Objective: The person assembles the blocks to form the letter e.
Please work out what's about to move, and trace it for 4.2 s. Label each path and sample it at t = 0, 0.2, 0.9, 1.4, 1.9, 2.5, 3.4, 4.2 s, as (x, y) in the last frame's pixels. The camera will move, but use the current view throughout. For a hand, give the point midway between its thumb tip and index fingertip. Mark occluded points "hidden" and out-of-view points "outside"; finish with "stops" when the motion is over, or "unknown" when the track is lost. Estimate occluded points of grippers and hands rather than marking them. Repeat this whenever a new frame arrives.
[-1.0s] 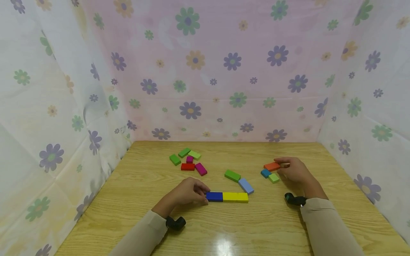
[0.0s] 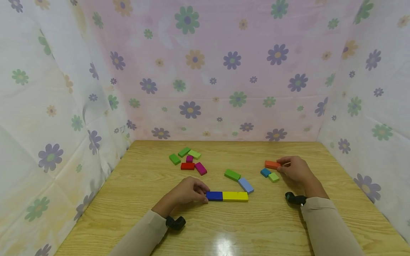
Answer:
orange rectangular block: (273, 165) (273, 164) (255, 160) (243, 157) (229, 159) (219, 165) (217, 171) (217, 172)
right hand: (282, 165) (282, 164) (264, 160) (251, 158) (238, 160) (228, 166) (225, 171) (225, 172)

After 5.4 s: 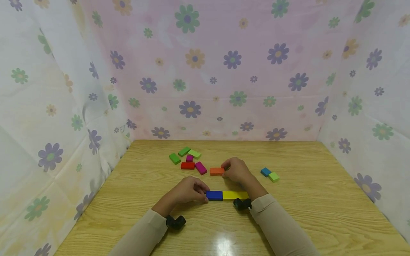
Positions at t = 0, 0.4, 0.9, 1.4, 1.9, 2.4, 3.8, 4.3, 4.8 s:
right hand: (225, 172) (226, 173) (226, 173) (225, 173) (226, 172) (229, 171) (250, 183) (250, 187) (250, 187)

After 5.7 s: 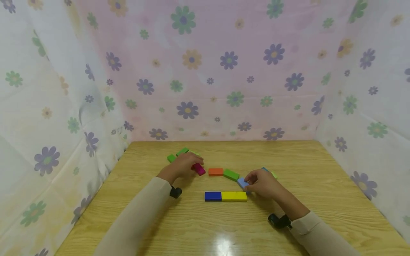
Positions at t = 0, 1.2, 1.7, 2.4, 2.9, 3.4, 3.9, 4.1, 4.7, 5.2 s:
left hand: (204, 169) (203, 166) (202, 169) (203, 178) stops

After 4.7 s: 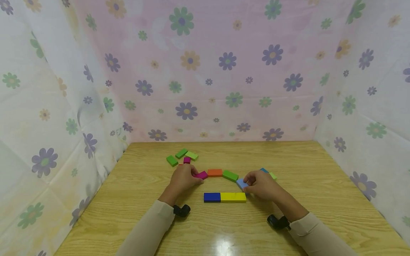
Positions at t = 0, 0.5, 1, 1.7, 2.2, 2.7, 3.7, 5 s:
red rectangular block: hidden hidden hidden (185, 168) (185, 168) (186, 168) (187, 171) (187, 178)
left hand: (204, 180) (204, 180) (204, 177) (187, 158) (188, 159) (189, 166) (190, 173) (190, 182)

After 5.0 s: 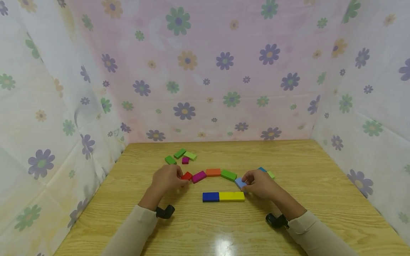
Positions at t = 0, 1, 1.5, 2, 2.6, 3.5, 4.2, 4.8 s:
red rectangular block: (185, 178) (186, 186) (187, 185) (187, 185) (187, 185) (189, 186) stops
left hand: (189, 182) (189, 191) (189, 191) (190, 190) (190, 190) (194, 187) (197, 182) (196, 181)

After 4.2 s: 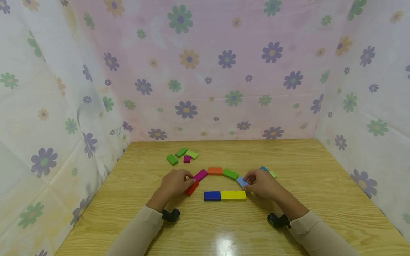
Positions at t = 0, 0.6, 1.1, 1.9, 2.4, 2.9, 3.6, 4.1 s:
left hand: (198, 181) (198, 180) (200, 180) (200, 180) (194, 168) (191, 165) (192, 163) (197, 166)

